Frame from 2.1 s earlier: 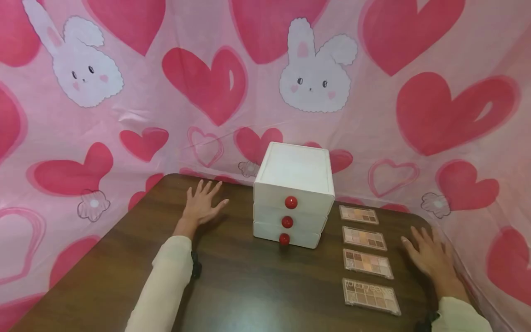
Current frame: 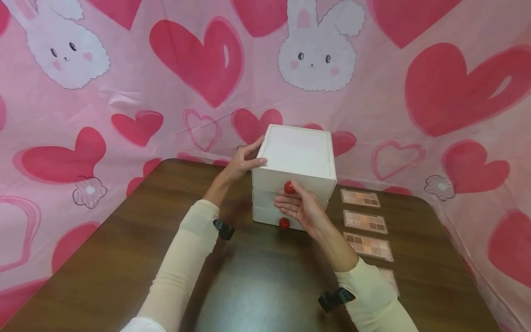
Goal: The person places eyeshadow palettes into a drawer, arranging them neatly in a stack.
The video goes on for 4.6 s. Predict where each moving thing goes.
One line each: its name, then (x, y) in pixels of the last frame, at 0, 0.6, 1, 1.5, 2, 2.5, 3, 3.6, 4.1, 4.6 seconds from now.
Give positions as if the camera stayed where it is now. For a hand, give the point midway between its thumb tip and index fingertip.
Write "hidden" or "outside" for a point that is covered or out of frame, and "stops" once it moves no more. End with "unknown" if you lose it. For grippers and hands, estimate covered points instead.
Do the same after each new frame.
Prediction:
white drawer with red knob: (293, 184) (292, 186) (292, 188) (291, 193) (291, 198) (290, 203) (290, 208) stops
right hand: (284, 188) (286, 193) (285, 199) (283, 209) (281, 217) (279, 228) (278, 241) (277, 245) (311, 260) (353, 256)

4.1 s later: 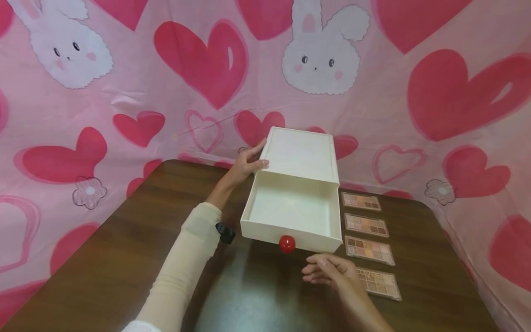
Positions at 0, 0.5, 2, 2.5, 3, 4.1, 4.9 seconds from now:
right hand: (314, 263) (357, 260) (385, 202) (372, 203) (371, 206) (374, 203) (385, 204)

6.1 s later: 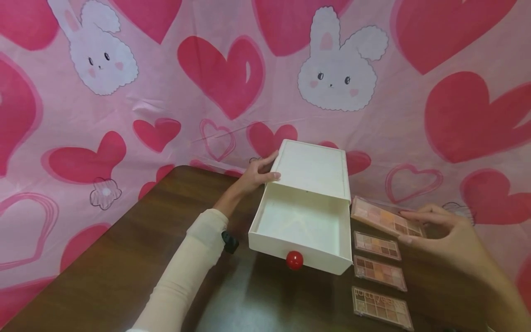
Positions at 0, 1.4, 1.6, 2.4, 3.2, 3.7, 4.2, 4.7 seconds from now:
pink and brown eyeshadow palette: (388, 220) (305, 218) (298, 220) (287, 226) stops
right hand: (406, 227) (317, 225) (309, 226) (298, 230) (323, 225) (358, 237) (387, 238) (395, 245)

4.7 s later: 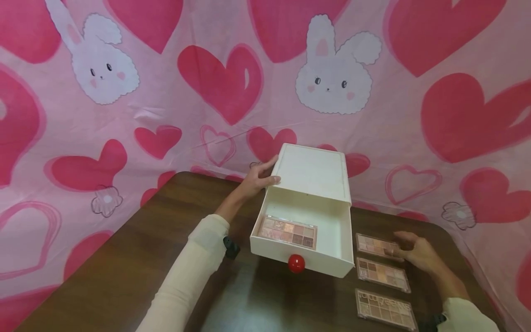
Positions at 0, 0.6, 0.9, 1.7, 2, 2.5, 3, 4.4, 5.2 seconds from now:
pink and brown eyeshadow palette: (379, 247) (379, 247) (380, 248) (380, 243) (381, 238) (382, 235) (387, 236) (359, 227) (315, 223)
right hand: (396, 244) (395, 252) (395, 253) (398, 250) (400, 246) (402, 242) (410, 243) (379, 235) (335, 231)

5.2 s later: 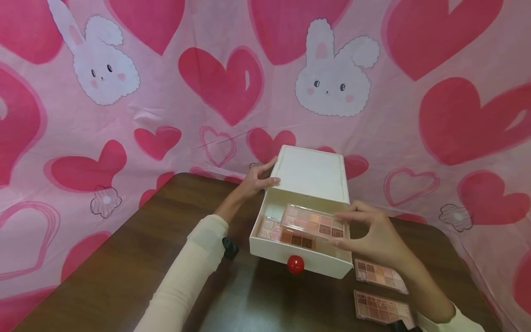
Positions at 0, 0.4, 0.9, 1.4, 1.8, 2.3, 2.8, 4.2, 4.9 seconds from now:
pink and brown eyeshadow palette: (314, 223) (313, 221) (296, 224) (289, 228) stops
right hand: (334, 232) (330, 229) (313, 232) (307, 235) (306, 234) (323, 229) (350, 244) (395, 271) (394, 283)

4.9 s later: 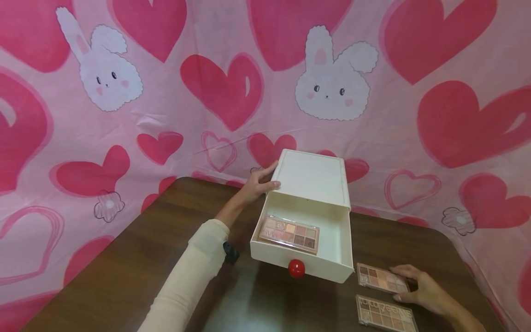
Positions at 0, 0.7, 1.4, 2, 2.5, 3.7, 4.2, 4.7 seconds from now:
orange and brown eyeshadow palette: (383, 280) (386, 280) (386, 268) (389, 256) (395, 253) (353, 237) (326, 232) (304, 230)
right hand: (396, 287) (398, 288) (399, 277) (403, 265) (410, 262) (364, 243) (335, 238) (314, 237)

